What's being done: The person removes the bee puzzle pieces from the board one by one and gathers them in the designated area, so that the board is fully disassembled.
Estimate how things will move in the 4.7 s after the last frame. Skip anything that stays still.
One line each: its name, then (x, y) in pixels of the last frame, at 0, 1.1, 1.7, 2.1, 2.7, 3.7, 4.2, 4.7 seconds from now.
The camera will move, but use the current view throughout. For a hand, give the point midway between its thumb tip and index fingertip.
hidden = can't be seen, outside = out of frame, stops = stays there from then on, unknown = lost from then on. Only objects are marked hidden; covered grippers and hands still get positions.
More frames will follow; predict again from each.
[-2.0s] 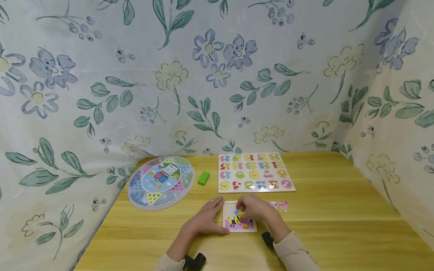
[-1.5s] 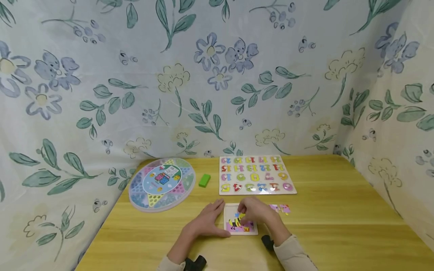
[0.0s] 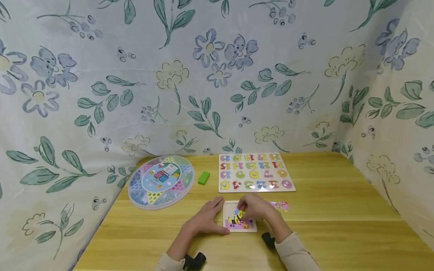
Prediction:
bee puzzle piece with blue wing and stripes: (239, 215) (248, 213) (259, 213) (267, 214) (271, 214) (274, 215) stops
right hand: (243, 217) (254, 214) (265, 215) (273, 218) (278, 218) (282, 218) stops

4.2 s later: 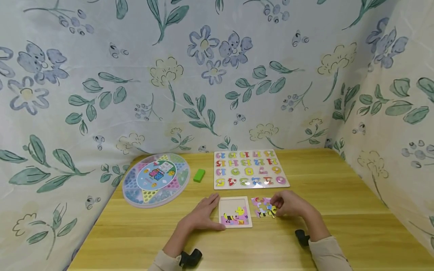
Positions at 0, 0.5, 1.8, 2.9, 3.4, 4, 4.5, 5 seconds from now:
right hand: (277, 213) (276, 213) (253, 212) (246, 215) (246, 214) (246, 214) (245, 212) (250, 211)

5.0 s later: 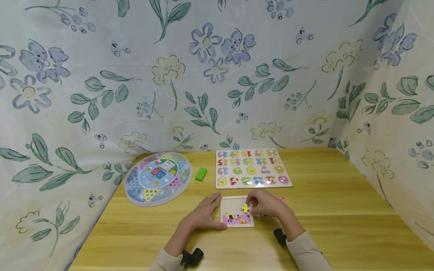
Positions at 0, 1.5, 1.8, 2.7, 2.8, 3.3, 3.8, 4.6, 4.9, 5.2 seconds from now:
bee puzzle piece with yellow face: (248, 208) (276, 209) stops
right hand: (252, 211) (282, 212) (287, 212) (289, 214) (288, 214) (289, 214) (288, 213) (258, 213) (247, 216) (235, 219)

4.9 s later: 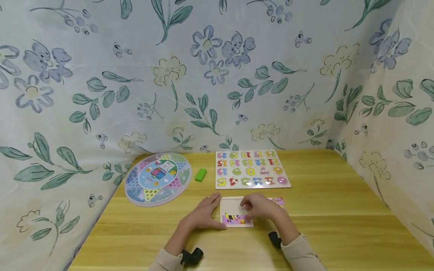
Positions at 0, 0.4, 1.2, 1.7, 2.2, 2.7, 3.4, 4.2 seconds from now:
pink corner puzzle piece with bee tail: (227, 220) (227, 220) (227, 219) (227, 219) (227, 218) (227, 217) (233, 217) (250, 220)
right hand: (247, 216) (235, 219) (230, 222) (231, 221) (232, 220) (232, 218) (238, 219) (255, 222)

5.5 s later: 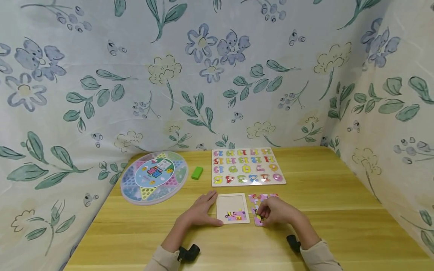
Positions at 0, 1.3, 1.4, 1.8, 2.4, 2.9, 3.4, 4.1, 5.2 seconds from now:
pink edge puzzle piece with bee belly: (232, 217) (232, 217) (232, 217) (232, 217) (231, 216) (231, 215) (231, 215) (232, 212) (250, 213)
right hand: (265, 223) (256, 216) (253, 216) (237, 216) (235, 218) (236, 218) (237, 216) (238, 214) (256, 214)

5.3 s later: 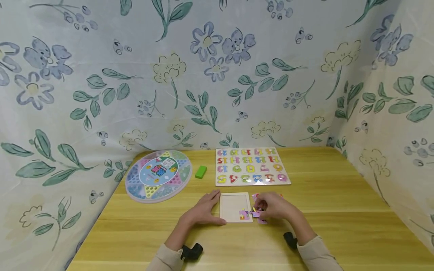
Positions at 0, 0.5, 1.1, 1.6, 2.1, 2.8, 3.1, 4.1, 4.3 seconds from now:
pink edge puzzle piece with bee belly: (256, 213) (266, 214) (272, 216) (272, 218) (271, 219) (271, 219) (270, 218) hidden hidden
right hand: (261, 215) (272, 217) (279, 219) (279, 220) (279, 222) (277, 221) (270, 218) (250, 218) (250, 217)

